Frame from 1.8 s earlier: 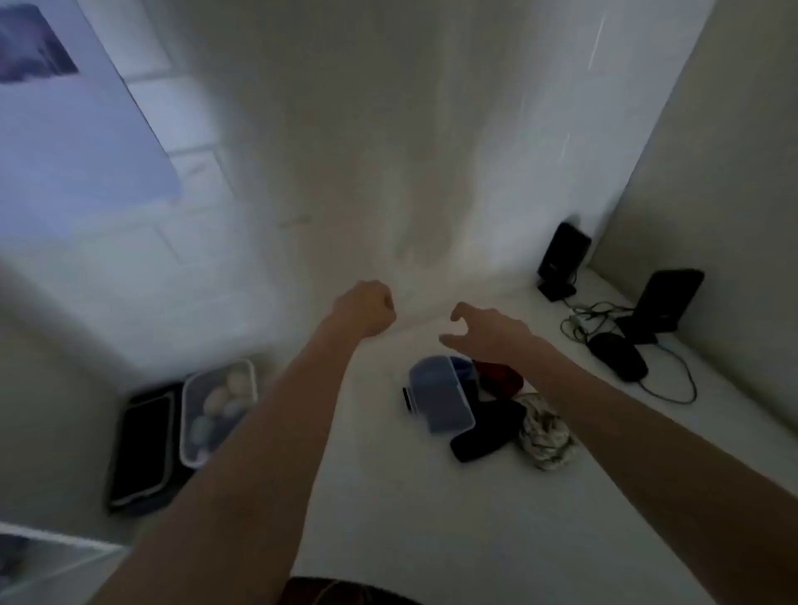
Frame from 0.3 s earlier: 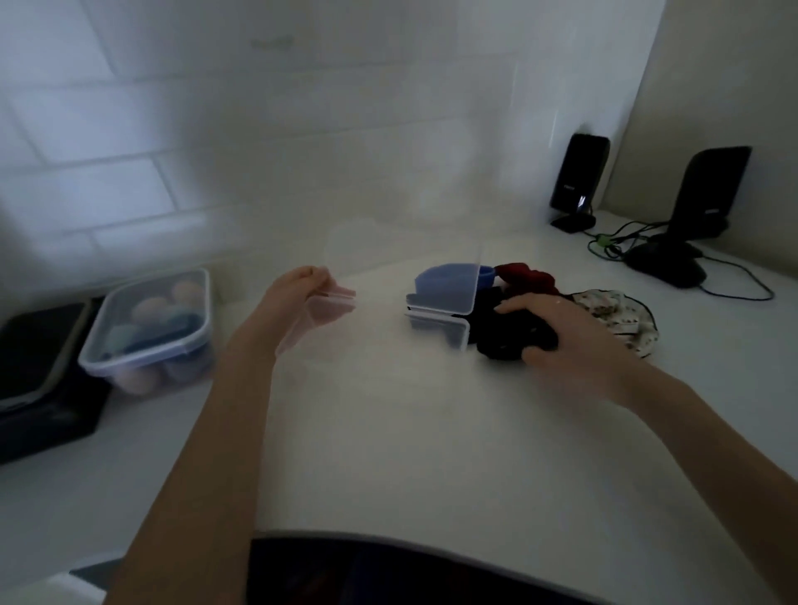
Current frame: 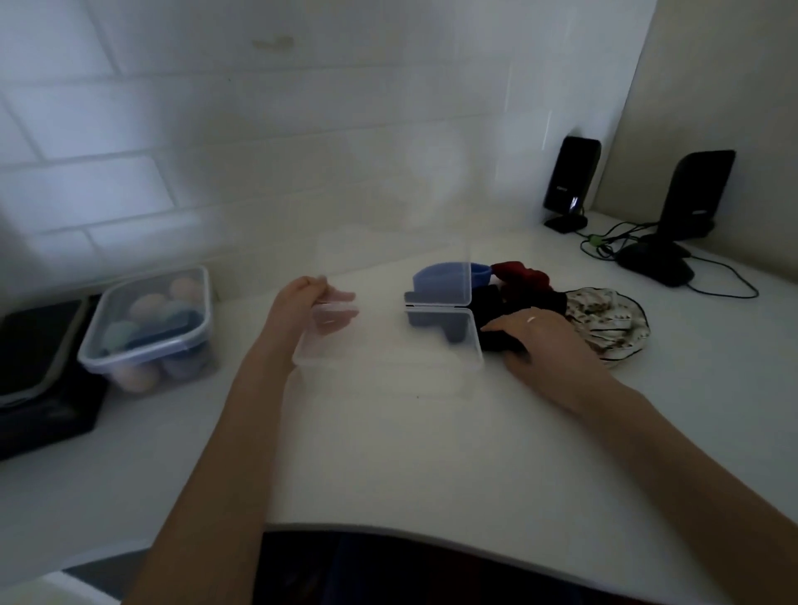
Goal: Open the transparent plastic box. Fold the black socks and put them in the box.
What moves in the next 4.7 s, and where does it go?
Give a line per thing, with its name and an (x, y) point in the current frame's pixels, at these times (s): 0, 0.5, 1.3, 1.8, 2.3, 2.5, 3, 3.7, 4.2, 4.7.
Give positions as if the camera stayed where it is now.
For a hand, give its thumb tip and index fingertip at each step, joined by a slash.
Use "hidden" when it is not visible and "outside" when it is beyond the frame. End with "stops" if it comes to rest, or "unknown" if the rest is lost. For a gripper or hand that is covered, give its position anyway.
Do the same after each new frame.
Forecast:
transparent hinged plastic box: (389, 337) (421, 337) stops
black sock: (505, 339) (512, 249) (402, 252) (402, 249) (408, 241) (417, 233) (401, 256) (373, 260) (388, 253) (397, 259)
left hand: (325, 278)/(331, 293) (353, 281)/(340, 267) (409, 259)/(412, 247) (408, 265)/(408, 261) (407, 274)/(362, 257) (404, 269)/(374, 259) (377, 262)/(382, 258) (376, 240)/(392, 247) (389, 267)/(399, 246) (381, 262)/(406, 244)
right hand: (508, 352)/(484, 327) (514, 222)/(513, 205) (393, 240)/(392, 228) (389, 246)/(383, 231) (394, 248)/(405, 240) (399, 234)/(409, 228) (386, 277)/(374, 241) (378, 284)/(374, 267) (389, 246)/(407, 257) (397, 244)/(414, 248)

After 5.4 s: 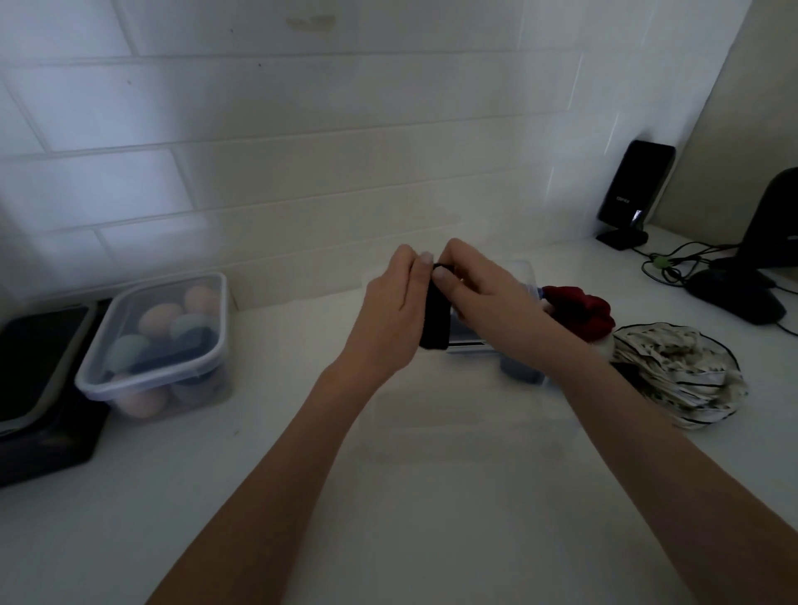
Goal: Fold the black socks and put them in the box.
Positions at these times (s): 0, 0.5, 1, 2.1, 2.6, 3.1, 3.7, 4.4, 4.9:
black sock: (436, 309) (428, 319) (430, 326) (390, 412) stops
black sock: (526, 371) (526, 371) (526, 371) (526, 371) (526, 371) (526, 371) (585, 378) (586, 315) (480, 309)
left hand: (427, 253)/(424, 286) (421, 253)/(419, 289) (417, 256)/(424, 292) (379, 244)/(402, 285) (394, 248)/(410, 293) (402, 247)/(411, 293) (409, 252)/(418, 299) (414, 256)/(421, 301) (457, 274)/(465, 289)
right hand: (431, 265)/(447, 282) (430, 258)/(431, 286) (428, 262)/(431, 284) (380, 412)/(376, 375) (394, 414)/(373, 373) (451, 373)/(441, 347) (553, 370)/(549, 353) (554, 299)/(580, 287) (470, 292)/(493, 275)

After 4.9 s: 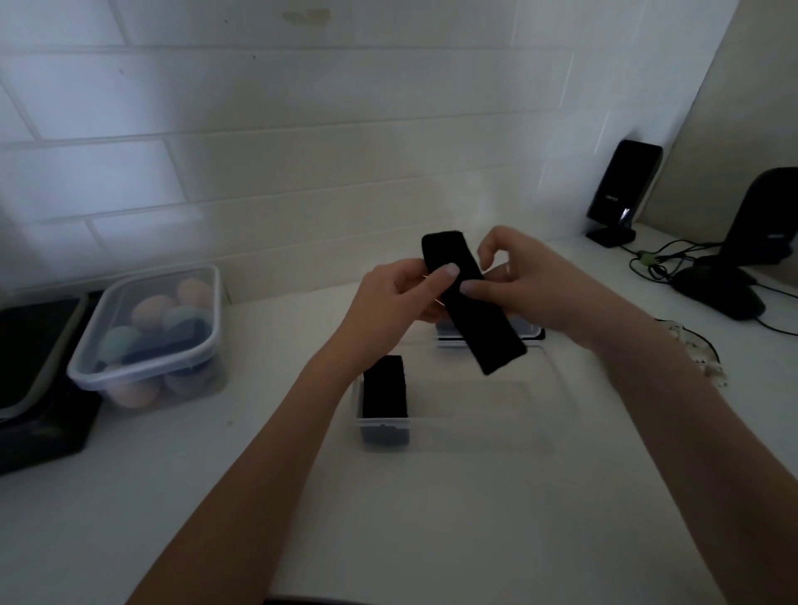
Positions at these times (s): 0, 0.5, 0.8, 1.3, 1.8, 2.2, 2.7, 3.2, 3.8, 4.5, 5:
black sock: (471, 301) (426, 281) (422, 265) (439, 272) (430, 274) (423, 280) (425, 293) (447, 297) (445, 311) (426, 398) (426, 401)
left hand: (449, 267)/(457, 281) (417, 254)/(433, 257) (424, 267)/(431, 256) (427, 286)/(448, 273) (424, 250)/(438, 255) (420, 245)/(428, 255) (436, 264)/(423, 267) (432, 274)/(447, 265) (438, 291)/(428, 262) (426, 333)/(420, 323) (386, 377)/(409, 360)
right hand: (461, 284)/(484, 268) (464, 307)/(419, 277) (430, 290)/(431, 294) (436, 267)/(454, 295) (432, 266)/(456, 297) (428, 281)/(451, 281) (431, 279)/(430, 269) (438, 269)/(437, 265) (440, 285)/(435, 267) (430, 391)/(423, 376) (428, 405)/(415, 376)

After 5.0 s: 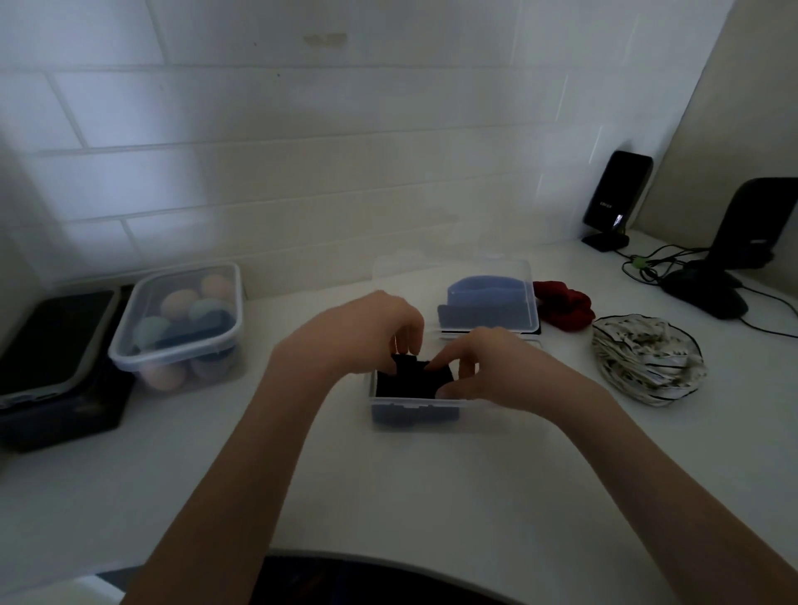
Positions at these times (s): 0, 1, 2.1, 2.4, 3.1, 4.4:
black sock: (489, 318) (489, 318) (494, 319) (528, 305) (533, 263) (562, 248)
left hand: (394, 365)/(415, 350) (421, 365)/(398, 373) (423, 321)/(430, 329) (449, 314)/(454, 323) (510, 257)/(523, 266) (494, 262)/(490, 319)
right hand: (433, 390)/(421, 365) (435, 396)/(413, 368) (534, 326)/(531, 321) (557, 302)/(566, 326) (558, 256)/(509, 300) (533, 277)/(542, 258)

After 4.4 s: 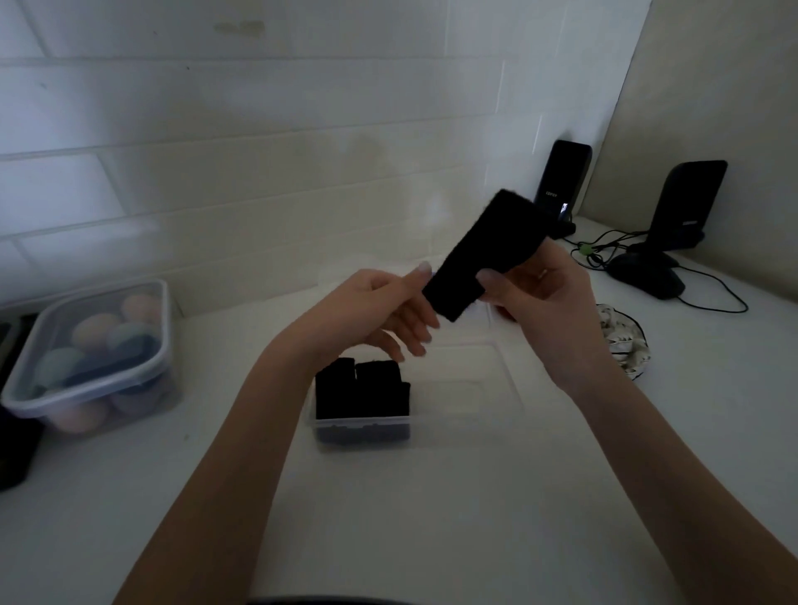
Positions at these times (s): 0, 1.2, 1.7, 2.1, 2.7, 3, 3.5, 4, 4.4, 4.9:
black sock: (487, 252) (446, 300) (449, 302) (449, 320) (441, 352) (433, 387) (431, 402) stops
left hand: (435, 263)/(437, 323) (435, 303)/(462, 296) (444, 290)/(474, 294) (451, 341)/(469, 326) (421, 301)/(398, 304) (382, 379)/(378, 369) (381, 394)/(391, 382) (391, 411)/(403, 385) (402, 406)/(421, 382) (411, 402)/(427, 379)
right hand: (476, 276)/(483, 256) (450, 293)/(465, 296) (454, 297)/(471, 256) (462, 282)/(445, 264) (448, 311)/(456, 314) (434, 350)/(445, 355) (430, 375)/(420, 372) (428, 423)/(423, 399) (427, 414)/(421, 387) (426, 406)/(417, 377)

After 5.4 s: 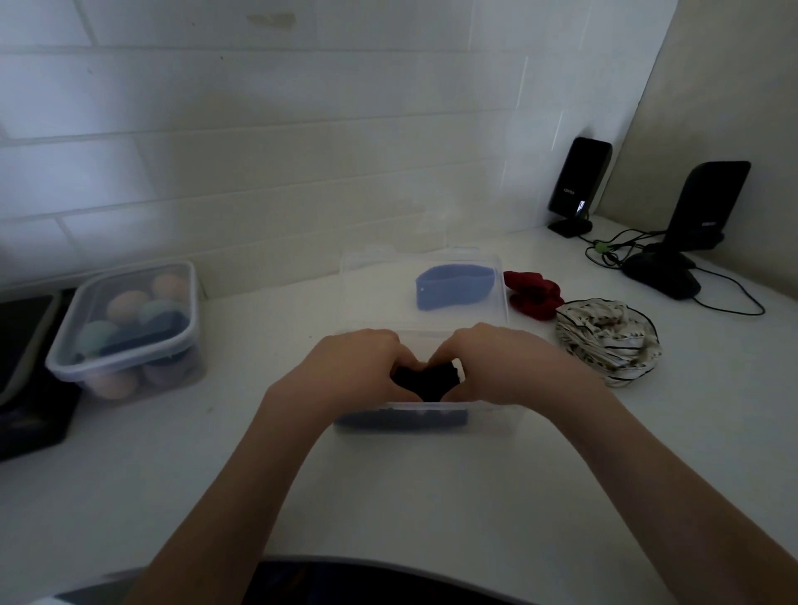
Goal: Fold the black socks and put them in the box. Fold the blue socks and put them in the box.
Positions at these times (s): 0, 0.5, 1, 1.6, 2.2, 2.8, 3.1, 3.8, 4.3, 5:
blue sock: (455, 286) (455, 286) (514, 256) (436, 310) (422, 286) (417, 285) (438, 267) (433, 255) (416, 272) (438, 282)
left hand: (431, 382)/(425, 376) (421, 383)/(424, 355) (422, 382)/(426, 353) (388, 297)/(378, 317) (435, 302)/(408, 239) (411, 253)/(404, 287) (444, 282)/(432, 282) (401, 281)/(375, 287) (397, 263)/(394, 244) (416, 264)/(429, 256)
right hand: (441, 384)/(424, 375) (495, 280)/(475, 259) (517, 244)/(521, 251) (432, 261)/(432, 291) (441, 308)/(413, 257) (411, 282)/(411, 241) (429, 240)/(430, 221) (430, 265)/(426, 247) (422, 269)/(405, 266) (436, 257)/(426, 236)

